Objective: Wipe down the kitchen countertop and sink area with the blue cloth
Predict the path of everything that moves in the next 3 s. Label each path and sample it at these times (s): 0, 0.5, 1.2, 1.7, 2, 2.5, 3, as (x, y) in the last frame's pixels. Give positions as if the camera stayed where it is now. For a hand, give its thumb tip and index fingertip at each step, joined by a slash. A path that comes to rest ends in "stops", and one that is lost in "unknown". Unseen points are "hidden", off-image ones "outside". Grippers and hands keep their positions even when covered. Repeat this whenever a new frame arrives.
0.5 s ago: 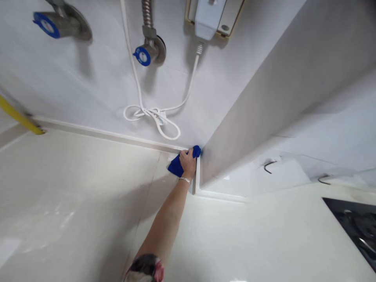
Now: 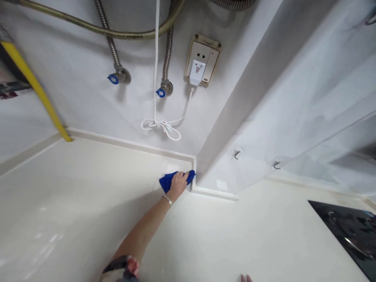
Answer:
blue cloth: (174, 181) (184, 161) (189, 167) (185, 189) (184, 199) (187, 194) (194, 213)
left hand: (186, 182)/(189, 175) (180, 153)/(179, 149) (192, 167)/(195, 160) (190, 194)/(196, 190) (192, 208)/(200, 202) (193, 191)/(196, 184) (204, 214)/(206, 208)

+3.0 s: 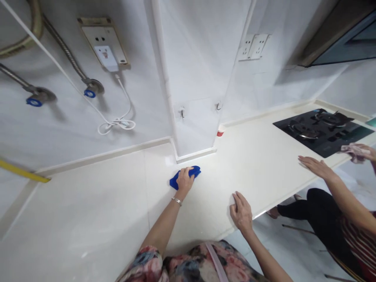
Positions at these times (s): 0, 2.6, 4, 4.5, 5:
blue cloth: (184, 177) hidden (226, 166) stops
left hand: (192, 174)/(192, 169) (178, 186)/(168, 183) stops

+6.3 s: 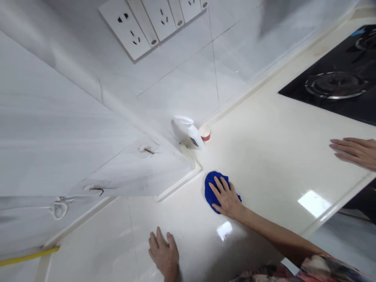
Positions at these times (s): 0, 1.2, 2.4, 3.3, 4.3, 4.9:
blue cloth: (219, 192) (195, 158) (192, 155) (205, 179) (176, 206) (208, 184)
right hand: (212, 202)/(207, 184) (190, 151)/(184, 148) (186, 147)/(183, 144) (200, 178)/(199, 165) (174, 203)/(172, 191) (203, 179)/(201, 168)

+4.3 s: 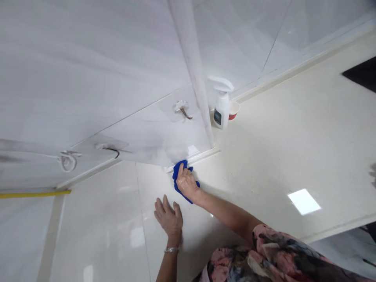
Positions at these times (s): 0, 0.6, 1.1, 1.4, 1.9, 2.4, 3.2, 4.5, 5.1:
blue cloth: (184, 179) (220, 166) (189, 181) (179, 184) (180, 183) (198, 180) hidden (241, 179) (238, 175)
right hand: (183, 176)/(181, 165) (217, 159)/(217, 147) (184, 176)/(183, 166) (173, 179)/(170, 171) (171, 179)/(166, 168) (191, 175)/(184, 164) unknown

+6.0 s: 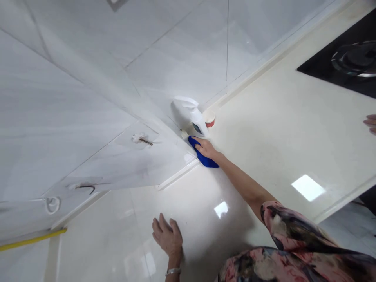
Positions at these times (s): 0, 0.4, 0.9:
blue cloth: (203, 153) (195, 143) (209, 162)
right hand: (196, 145)/(190, 137) (186, 135)/(183, 130) (201, 157)/(197, 148)

